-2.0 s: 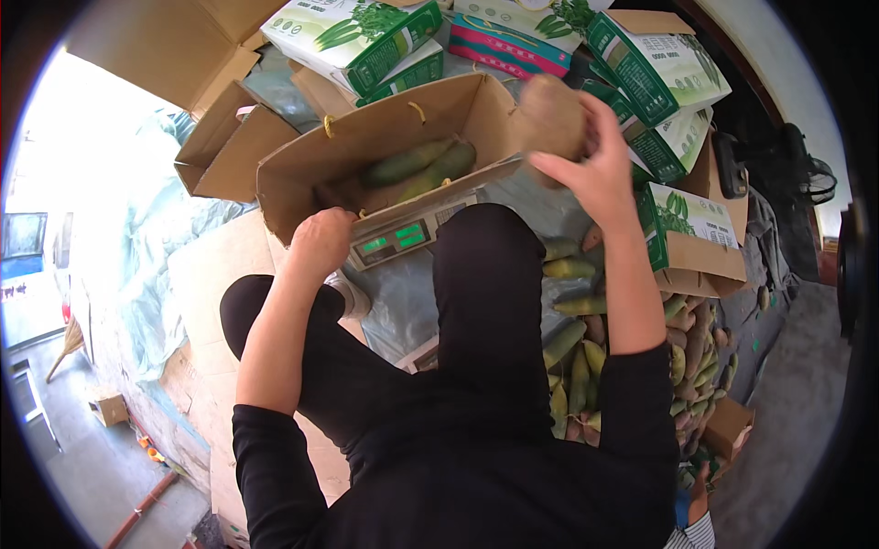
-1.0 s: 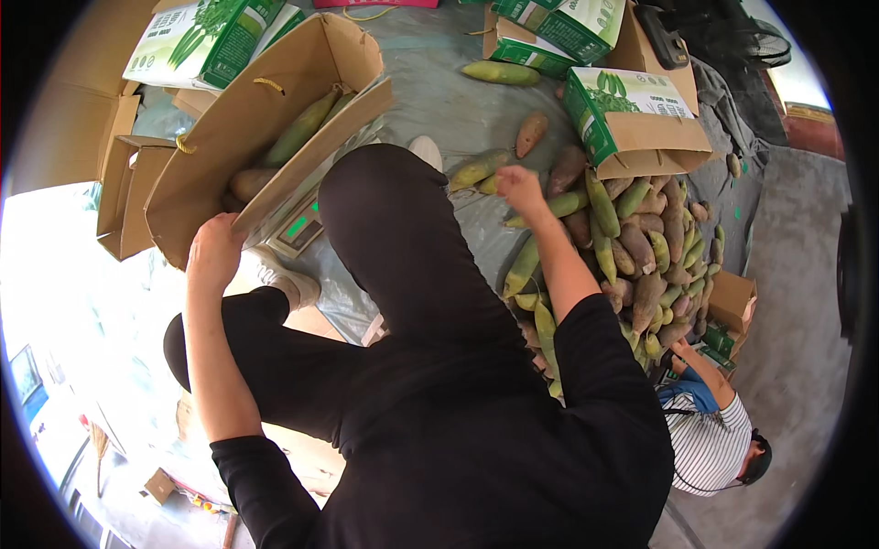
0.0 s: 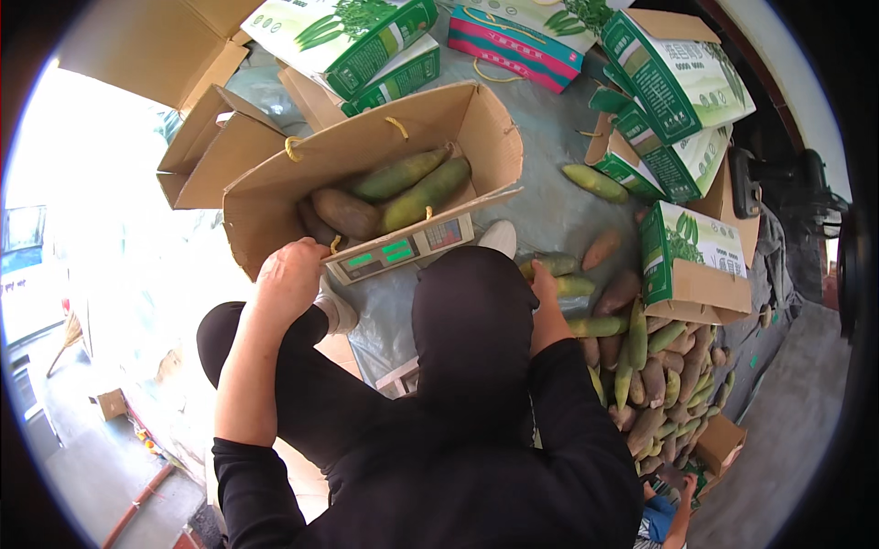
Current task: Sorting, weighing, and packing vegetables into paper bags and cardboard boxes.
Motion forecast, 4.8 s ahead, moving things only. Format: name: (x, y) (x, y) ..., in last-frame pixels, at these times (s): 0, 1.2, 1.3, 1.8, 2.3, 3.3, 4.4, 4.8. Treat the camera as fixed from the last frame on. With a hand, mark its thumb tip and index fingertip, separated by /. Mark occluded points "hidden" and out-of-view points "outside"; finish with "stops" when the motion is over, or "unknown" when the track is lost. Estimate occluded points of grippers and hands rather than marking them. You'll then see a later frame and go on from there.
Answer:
green radish: (552, 265) (401, 144) (409, 151) (393, 165) stops
green radish: hidden hidden hidden (595, 390) (595, 390) (573, 339) (398, 196) (398, 196)
left hand: (320, 269)/(326, 257) (312, 261)/(320, 248) (313, 263)/(319, 249) (310, 265)/(313, 241) (310, 267)/(312, 240) (324, 279)/(340, 253) (308, 271)/(321, 247) (299, 257)/(313, 233)
right hand: (529, 257)/(532, 262) (392, 191)/(387, 174) (415, 195)/(418, 168) (511, 273)/(513, 266) (559, 356)/(566, 348) (566, 354)/(584, 337) (477, 201)/(485, 168) (512, 317)/(517, 312)

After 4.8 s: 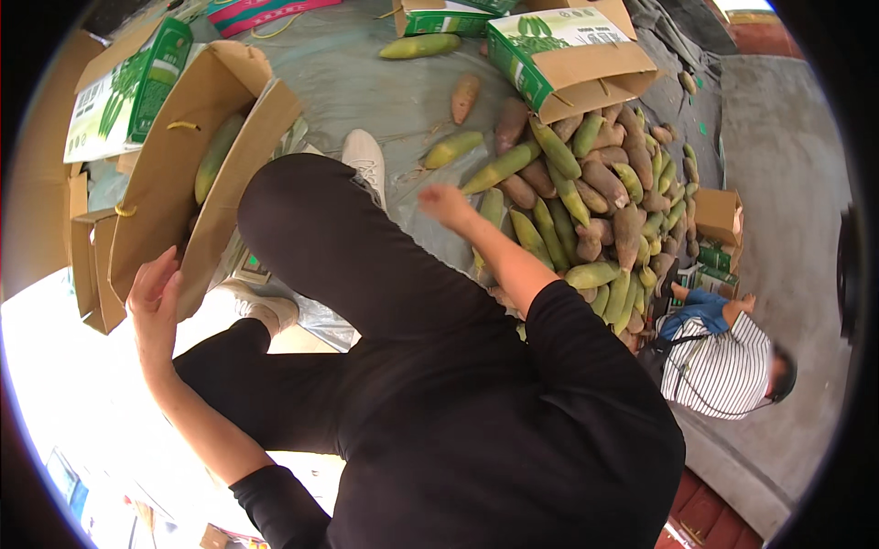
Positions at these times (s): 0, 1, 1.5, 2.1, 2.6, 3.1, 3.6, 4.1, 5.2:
green radish with long root: (592, 274) (576, 285) (552, 239) (334, 52) (196, 220) stops
short green radish: (452, 148) (452, 148) (452, 148) (452, 148) (452, 148) (452, 148) (452, 148) (466, 143) (410, 71)
left hand: (175, 276)/(174, 250) (164, 267)/(159, 245) (149, 268)/(130, 248) (156, 267)/(123, 260) (152, 263)/(120, 255) (153, 257)/(123, 247) (152, 266)/(125, 254) (150, 268)/(123, 255) (153, 262)/(122, 248)
right hand: (419, 205)/(422, 198) (566, 286)/(553, 275) (541, 215)/(545, 218) outside/(457, 35) (208, 117)/(202, 100) (456, 175)/(454, 171) (459, 213)/(459, 210) (440, 153)/(430, 146) (409, 80)/(415, 48)

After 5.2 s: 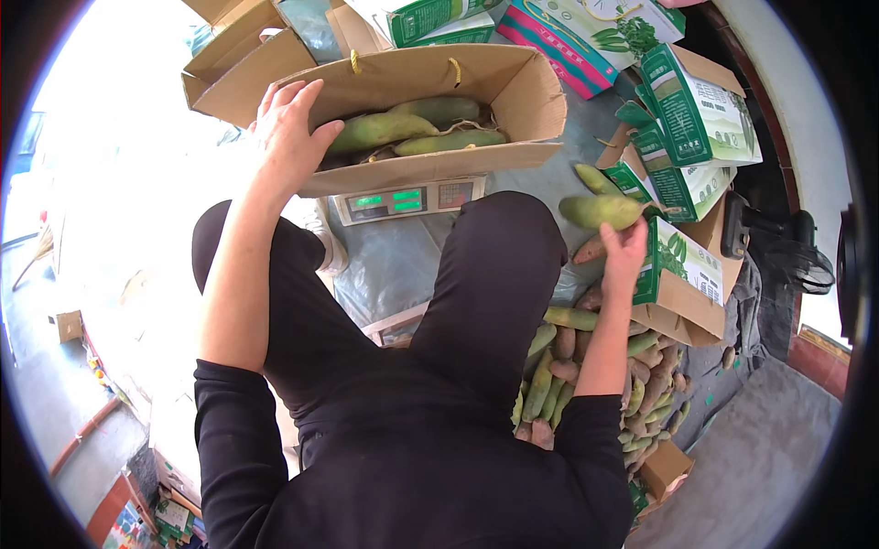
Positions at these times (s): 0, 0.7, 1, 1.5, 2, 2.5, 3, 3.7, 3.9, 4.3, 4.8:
short green radish: (602, 211) (476, 110) stops
green radish: (615, 336) (615, 336) (615, 336) (615, 336) (615, 336) (615, 336) (611, 331) (603, 340) (600, 340) (557, 345) (554, 342)
left hand: (330, 124)/(319, 81) (318, 121)/(302, 83) (327, 119)/(308, 80) (316, 121)/(300, 84) (311, 114)/(302, 78) (304, 114)/(294, 79) (305, 122)/(293, 84) (315, 124)/(302, 84) (318, 125)/(307, 85) (329, 125)/(318, 83) (344, 104)/(321, 60)
right hand: (606, 224)/(625, 206) (567, 158)/(584, 129) (549, 267)/(549, 259) (518, 313)/(507, 311) (491, 323)/(493, 317) (581, 349)/(594, 345) (599, 350)/(621, 351) (586, 337)/(583, 344) (586, 332)/(583, 344) (542, 345)/(544, 349) (528, 337)/(533, 335)

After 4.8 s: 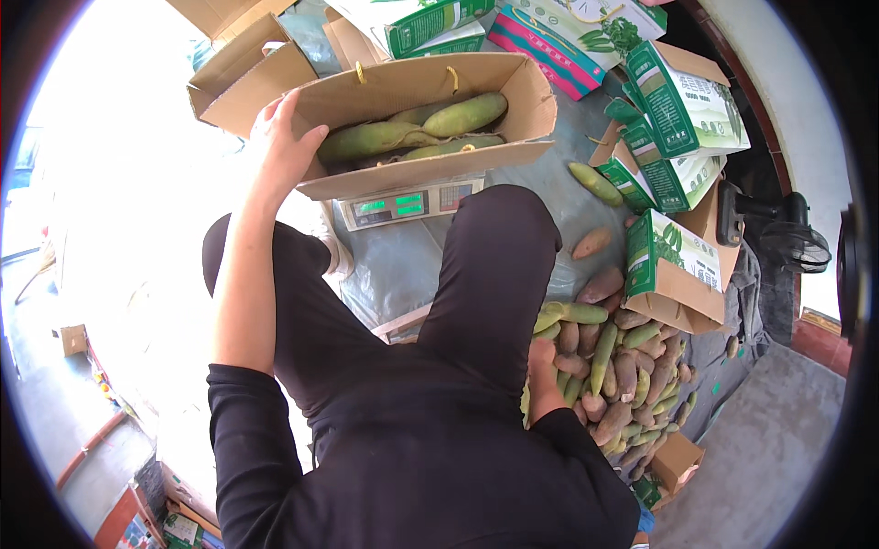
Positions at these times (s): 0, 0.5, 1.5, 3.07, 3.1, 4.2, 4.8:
open cardboard gift box with yellow handles: (419, 126) (388, 133) (247, 172) (246, 368) (251, 364) (286, 446) (286, 446)
green and white gift box with yellow handles: (676, 270) (676, 270) (676, 270) (676, 270) (676, 270) (663, 262) (653, 254)
left hand: (319, 128)/(294, 89) (275, 146)/(257, 145) (198, 251)/(200, 252) (287, 313)/(270, 292) (287, 315)/(270, 294) (320, 383)/(317, 361) (289, 359)/(290, 348)
right hand: (519, 330)/(524, 327) (534, 112)/(536, 131) (378, 95)/(383, 92) (595, 228)/(594, 228) (598, 238)/(598, 238) (640, 263)/(640, 264) (698, 289)/(695, 282)

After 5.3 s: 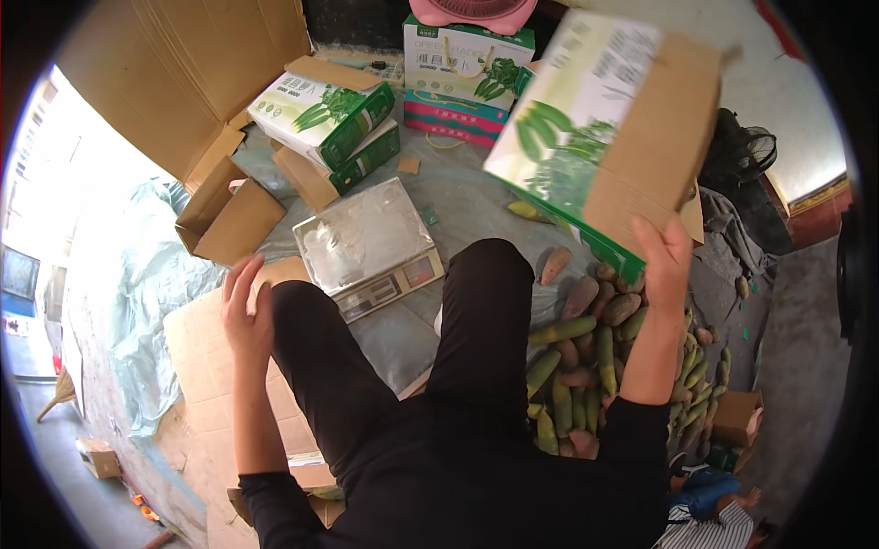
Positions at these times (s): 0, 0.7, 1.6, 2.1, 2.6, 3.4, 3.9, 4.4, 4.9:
green radish: hidden hidden (518, 318) (514, 301) (517, 170) (360, 212) (360, 213) hidden hidden
green and white gift box with yellow handles: (611, 137) (360, 204) (355, 215) stops
left hand: (264, 286)/(260, 260) (329, 269)/(325, 260) (335, 272)/(329, 264) (331, 276)/(326, 269) (336, 274)/(334, 264) (332, 272)/(326, 260) stops
right hand: (648, 219)/(644, 197) (455, 210)/(450, 201) (503, 325)/(507, 330) (496, 321)/(513, 316) (506, 192)/(525, 158) (383, 210)/(372, 200) (380, 210)/(373, 203) (456, 221)/(458, 212) (483, 360)/(483, 364)

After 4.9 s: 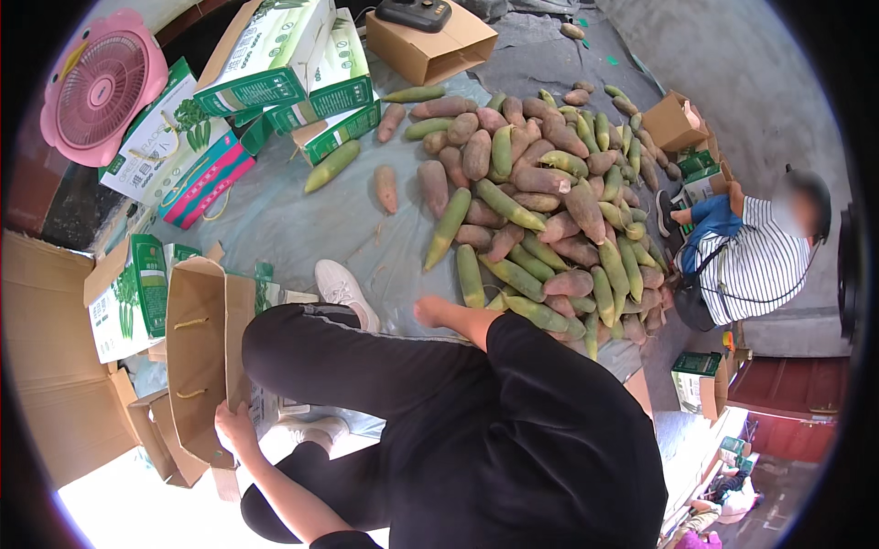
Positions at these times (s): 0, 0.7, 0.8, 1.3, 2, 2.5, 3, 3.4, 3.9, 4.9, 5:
green radish with pale end: (508, 206) (508, 206) (508, 206) (508, 206) (508, 206) (497, 206) (495, 207) (485, 213) (479, 220) (394, 205) (367, 203)
right hand: (417, 316)/(421, 317) (416, 315)/(421, 317) (415, 310)/(420, 314) (432, 303)/(433, 303) (473, 257)/(472, 255) (524, 232)/(529, 215) (514, 232)/(519, 223) (491, 240)/(502, 234) (485, 232)/(482, 237) (430, 227)/(426, 226) (411, 217)/(403, 216)

